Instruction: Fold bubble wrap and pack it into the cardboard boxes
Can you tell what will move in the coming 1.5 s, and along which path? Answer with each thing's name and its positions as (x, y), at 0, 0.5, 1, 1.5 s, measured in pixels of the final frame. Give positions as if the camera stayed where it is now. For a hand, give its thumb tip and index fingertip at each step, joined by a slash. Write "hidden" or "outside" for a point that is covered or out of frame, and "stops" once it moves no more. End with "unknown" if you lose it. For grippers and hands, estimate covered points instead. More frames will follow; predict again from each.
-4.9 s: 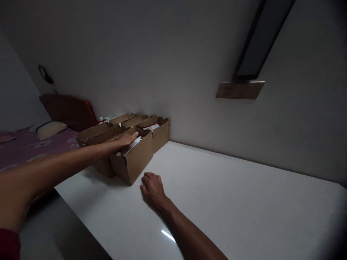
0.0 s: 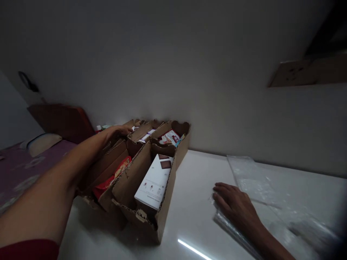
rolled bubble wrap piece: (233, 233) (233, 233) (233, 233) (250, 257)
bubble wrap strip: (313, 235) (313, 235) (313, 235) (296, 244)
bubble wrap piece: hidden (131, 115) (282, 167) (263, 220)
left hand: (137, 135)/(136, 133) (136, 117)/(135, 119) (264, 175)/(257, 173) outside/(224, 221)
right hand: (215, 194)/(212, 190) (216, 197)/(212, 194) (236, 233)/(227, 222) outside

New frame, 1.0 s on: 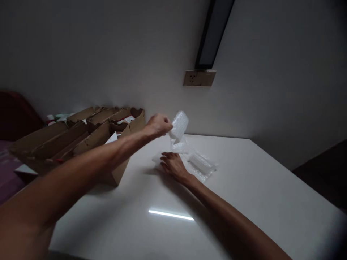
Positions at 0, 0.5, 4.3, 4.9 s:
cardboard box with white package: (107, 155) (107, 155) (179, 159) (174, 158)
rolled bubble wrap piece: (157, 162) (166, 171) hidden hidden
bubble wrap strip: (201, 164) (193, 167) (197, 128) (204, 151)
bubble wrap piece: (179, 125) (176, 156) hidden hidden
left hand: (167, 128)/(167, 128) (165, 182)/(160, 163) (155, 172)/(153, 162) (153, 169)/(150, 167)
right hand: (163, 164)/(160, 162) (198, 185)/(200, 164) (201, 132)/(198, 132) (202, 170)/(198, 162)

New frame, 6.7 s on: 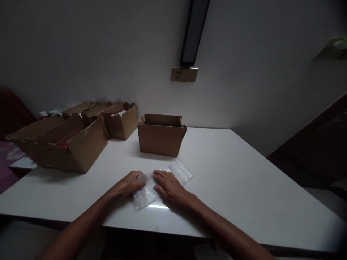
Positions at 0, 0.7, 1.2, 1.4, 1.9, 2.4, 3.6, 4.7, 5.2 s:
cardboard box with white package: (161, 136) (161, 136) (161, 136) (161, 136) (161, 136) (161, 136) (161, 136) (165, 136) (166, 157)
bubble wrap strip: (160, 184) (159, 190) (154, 202) (151, 192) (155, 183) (154, 180) (160, 190) (180, 198) (232, 197)
left hand: (147, 185)/(144, 184) (134, 194)/(142, 184) (138, 241)/(150, 214) (135, 222)/(147, 207) (145, 190)/(146, 176) (144, 203)/(146, 182) (145, 190)/(142, 178) (158, 133)/(162, 125) (155, 161)/(161, 161)
right hand: (156, 188)/(151, 178) (192, 171)/(187, 167) (166, 170)/(162, 169) (174, 183)/(169, 179) (177, 203)/(169, 195) (156, 203)/(151, 204) (166, 201)/(160, 193) (187, 193)/(185, 182) (230, 191)/(229, 189)

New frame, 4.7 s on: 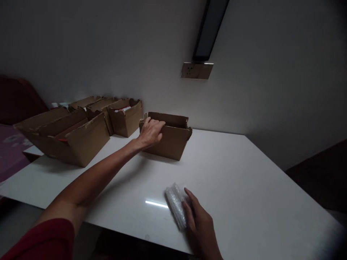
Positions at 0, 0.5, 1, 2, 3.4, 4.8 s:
cardboard box with white package: (167, 137) (163, 162) (159, 183) (158, 185) (158, 185) (181, 163)
bubble wrap strip: (176, 206) (237, 214) (222, 186) (189, 127) (165, 156) (179, 154)
left hand: (160, 133)/(165, 124) (150, 164)/(157, 165) (128, 177)/(134, 179) (146, 165)/(150, 148) (118, 156)/(117, 141) (150, 172)/(148, 160)
right hand: (185, 202)/(184, 189) (235, 208)/(235, 204) unknown

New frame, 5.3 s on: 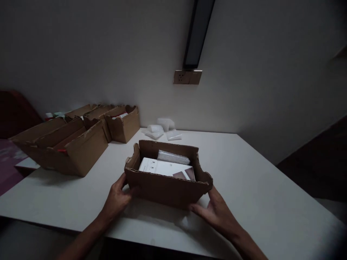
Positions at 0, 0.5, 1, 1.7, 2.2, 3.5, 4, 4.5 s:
cardboard box with white package: (167, 176) (177, 171) (263, 149) (237, 130) stops
cardboard box with red snack packets: (77, 148) (77, 148) (77, 148) (77, 148) (77, 148) hidden (166, 161) (169, 162)
left hand: (138, 186)/(136, 173) (151, 178)/(149, 167) (203, 187)/(204, 172) (206, 185)/(206, 180) (164, 171)/(166, 163) unknown
right hand: (188, 201)/(196, 167) (195, 195)/(209, 157) (261, 158)/(305, 152) (232, 160)/(236, 160) (192, 179)/(190, 169) unknown

